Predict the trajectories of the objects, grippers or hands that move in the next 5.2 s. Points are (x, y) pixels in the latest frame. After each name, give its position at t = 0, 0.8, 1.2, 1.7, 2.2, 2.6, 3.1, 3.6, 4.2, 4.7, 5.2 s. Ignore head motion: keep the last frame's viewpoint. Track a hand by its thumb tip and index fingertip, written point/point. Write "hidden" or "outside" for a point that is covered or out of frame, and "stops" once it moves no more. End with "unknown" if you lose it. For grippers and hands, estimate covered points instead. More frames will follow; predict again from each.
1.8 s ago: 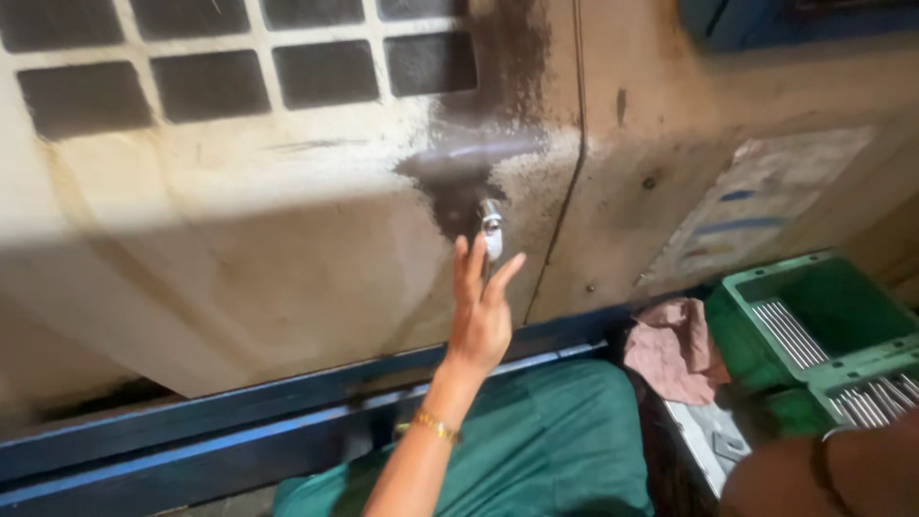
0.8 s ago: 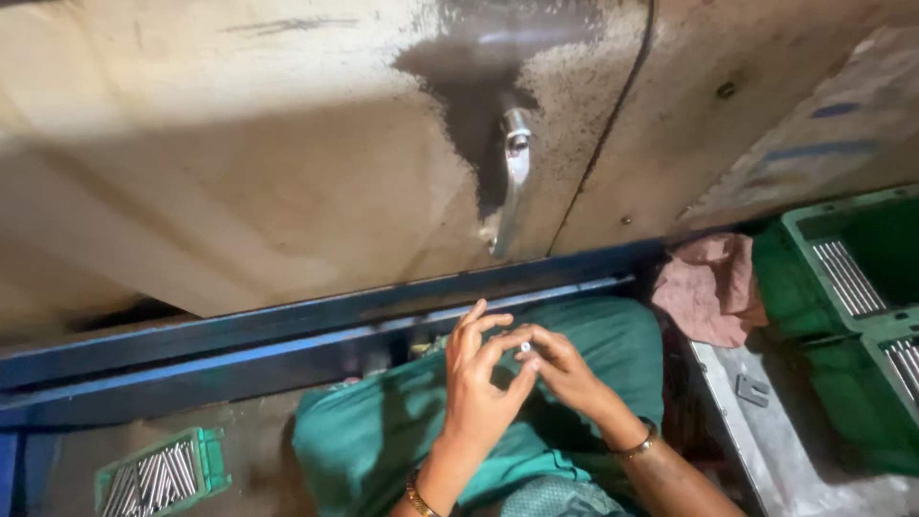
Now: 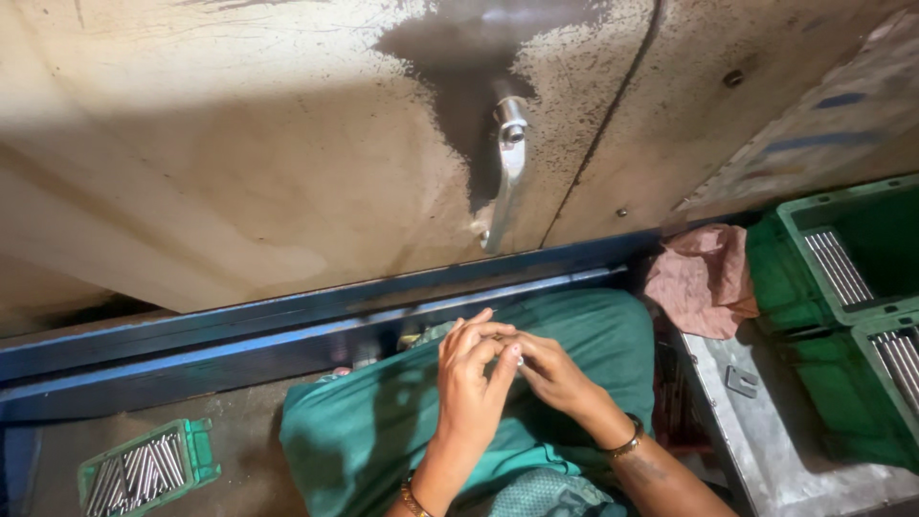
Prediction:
shiny steel rod: (518, 359) (505, 338) (506, 327) (506, 317) (526, 351) (531, 361) (543, 359) (555, 341) (721, 399) (675, 378) (576, 324)
small flat metal gauge: (742, 382) (742, 382) (742, 382) (742, 382) (742, 382) (742, 382) (742, 382) (742, 382) (725, 397) (682, 371) (565, 323)
left hand: (516, 350)/(512, 353) (503, 343)/(496, 334) (465, 338)/(462, 337) (475, 328)/(460, 307) (502, 334)/(503, 329) (504, 335)/(504, 335) (541, 364)/(537, 351) (551, 356)/(552, 329) (654, 416)/(680, 373) (653, 401)/(662, 368) (538, 320)/(551, 308)
right hand: (508, 359)/(496, 344) (511, 354)/(499, 332) (826, 460)/(825, 455) (520, 326)/(505, 319) (534, 339)/(510, 352) (532, 347)/(512, 362) (534, 352)/(518, 344) (553, 348)/(541, 333) (697, 401)/(720, 402) (664, 387)/(682, 384) (566, 339)/(559, 329)

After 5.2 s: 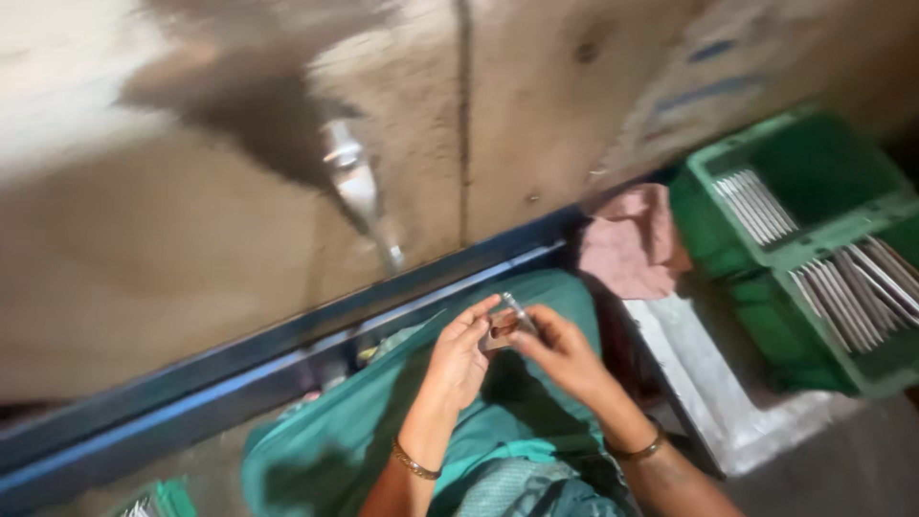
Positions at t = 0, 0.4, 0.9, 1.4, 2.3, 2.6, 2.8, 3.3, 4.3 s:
shiny steel rod: (523, 317) (478, 355) (473, 360) (472, 359) (466, 349) (470, 351) (479, 351) (547, 312) (684, 328)
small flat metal gauge: (500, 330) (449, 354) (444, 365) (442, 365) (434, 352) (437, 355) (446, 356) (508, 328) (709, 324)
left hand: (486, 318)/(499, 302) (442, 322)/(454, 322) (446, 321)/(460, 332) (445, 315)/(458, 326) (435, 308)/(449, 317) (437, 308)/(450, 317) (449, 303)/(460, 313) (492, 299)/(501, 307) (669, 347)/(688, 323)
right hand: (515, 335)/(506, 325) (489, 361)/(483, 357) (480, 367)/(477, 362) (481, 365)/(478, 369) (478, 360)/(465, 338) (481, 362)/(471, 343) (489, 358)/(478, 351) (536, 340)/(538, 322) (686, 338)/(694, 339)

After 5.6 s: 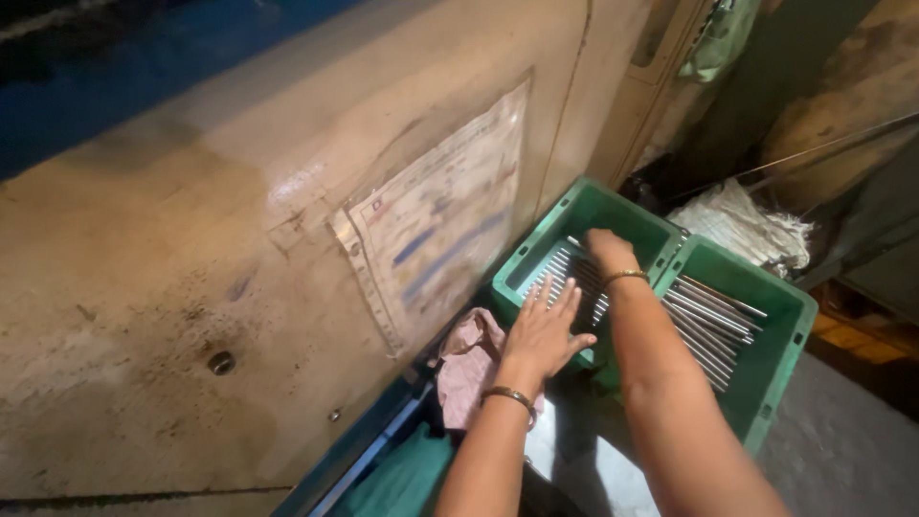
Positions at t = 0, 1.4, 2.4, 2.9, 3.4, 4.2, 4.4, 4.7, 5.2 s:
pink cloth rag: (468, 366) (475, 359) (357, 443) outside (298, 495) (295, 478) (319, 490) (307, 500) outside
left hand: (595, 338)/(575, 286) (495, 386)/(469, 334) (399, 399)/(401, 354) (347, 447)/(378, 383) (348, 419)/(364, 380) (330, 411)/(336, 384) (375, 417)/(385, 389) (357, 426)/(365, 391) (381, 434)/(418, 383)
right hand: (576, 240)/(581, 238) (466, 349)/(476, 305) (404, 494)/(394, 374) outside/(394, 419) (532, 492)/(391, 393) (410, 449)/(398, 394) (400, 508)/(387, 387) outside/(360, 437) (390, 493)/(372, 440)

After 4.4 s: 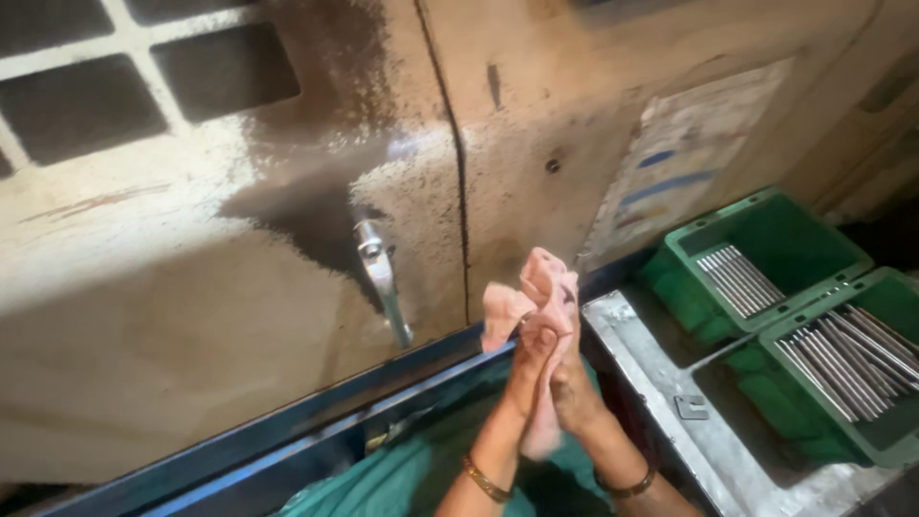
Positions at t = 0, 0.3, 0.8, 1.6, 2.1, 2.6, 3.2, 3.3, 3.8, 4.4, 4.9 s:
pink cloth rag: (540, 316) (531, 320) (553, 343) (611, 352) (684, 409) (682, 403) (644, 391) (646, 394) (664, 391) (614, 368) (598, 400)
dull steel rod: hidden hidden hidden hidden hidden hidden hidden hidden hidden (849, 342) (603, 319)
left hand: (538, 322)/(545, 309) (532, 316)/(537, 299) (540, 334)/(570, 317) (646, 358)/(601, 301) (697, 373)/(701, 353) (688, 366)/(706, 356) (643, 360)/(651, 340) (644, 362)/(654, 342) (665, 362)/(685, 350) (612, 327)/(632, 311) (614, 357)/(597, 333)
right hand: (564, 373)/(563, 296) (525, 399)/(521, 332) (563, 357)/(548, 324) (680, 366)/(611, 315) (828, 325)/(826, 323) (863, 367)/(875, 368) (860, 367)/(878, 359) (858, 360)/(876, 347) (829, 339)/(831, 314) (876, 312)/(888, 290) (604, 339)/(601, 318)

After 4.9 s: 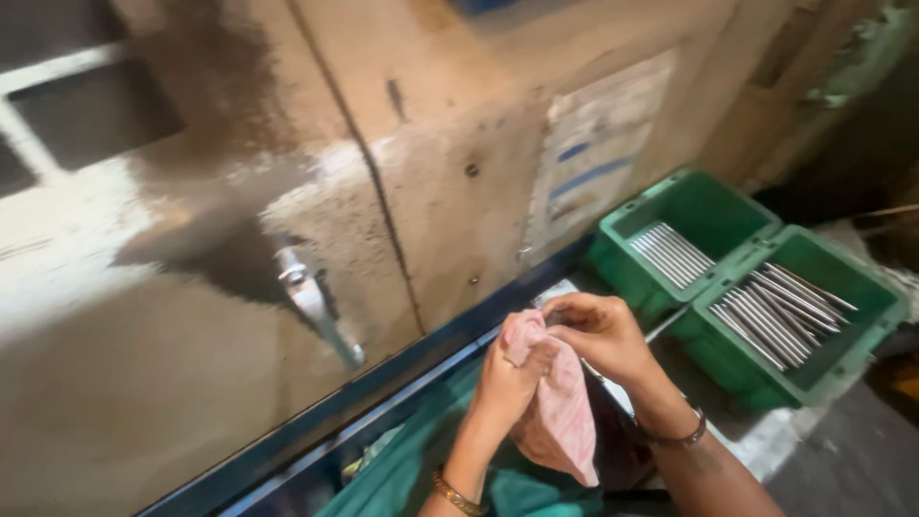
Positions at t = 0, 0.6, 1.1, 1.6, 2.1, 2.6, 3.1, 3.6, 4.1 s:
pink cloth rag: (551, 391) (515, 367) (537, 381) (573, 417) (608, 372) (576, 289) stops
dull steel rod: (546, 312) (467, 305) (464, 302) (557, 314) (703, 281) (626, 287) (458, 333) (447, 307) (433, 185)
left hand: (558, 347)/(543, 326) (478, 330)/(472, 310) (502, 337)/(495, 319) (574, 366)/(562, 345) (606, 331)/(590, 310) (569, 299)/(585, 280) (464, 368)/(481, 354) (422, 365)/(429, 343) (342, 271)/(331, 221)
right hand: (548, 330)/(543, 311) (517, 380)/(525, 362) (527, 351)/(548, 340) (596, 316)/(592, 282) (732, 277)/(745, 259) (668, 269)/(674, 247) (454, 329)/(434, 290) (397, 306)/(383, 276) (388, 169)/(391, 124)

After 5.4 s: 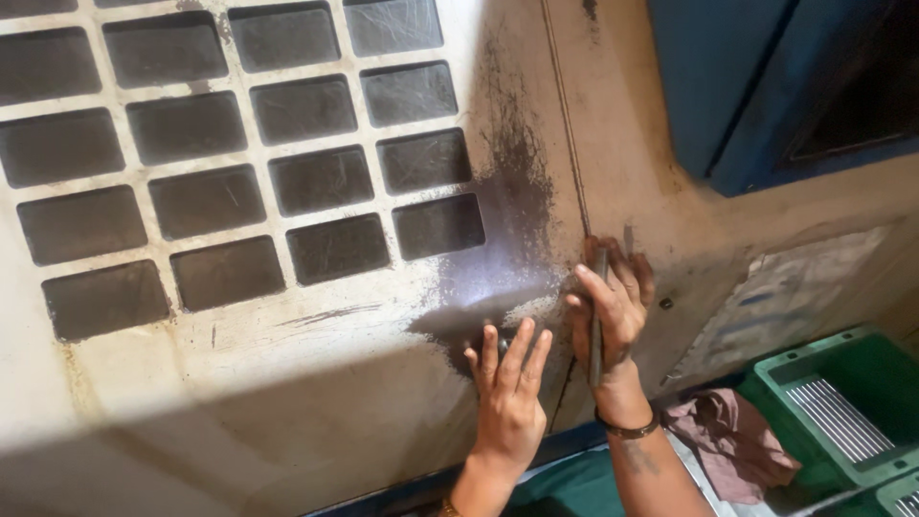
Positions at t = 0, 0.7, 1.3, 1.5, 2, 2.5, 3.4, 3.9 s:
dull steel rod: (597, 316) (596, 311) (610, 290) (549, 282) (489, 284) (487, 283) (480, 316) (484, 313)
left hand: (520, 375)/(546, 335) (380, 303)/(375, 256) (377, 278)/(339, 221) (376, 279)/(339, 223) (377, 282)/(339, 228) (392, 274)/(355, 217) (413, 296)/(382, 234) (412, 300)/(384, 244)
right hand: (572, 289)/(581, 266) (570, 284)/(578, 265) (580, 269)/(585, 239) (497, 253)/(497, 222) (450, 268)/(454, 217) (449, 263)/(452, 219) (437, 311)/(431, 271) (441, 307)/(436, 274)

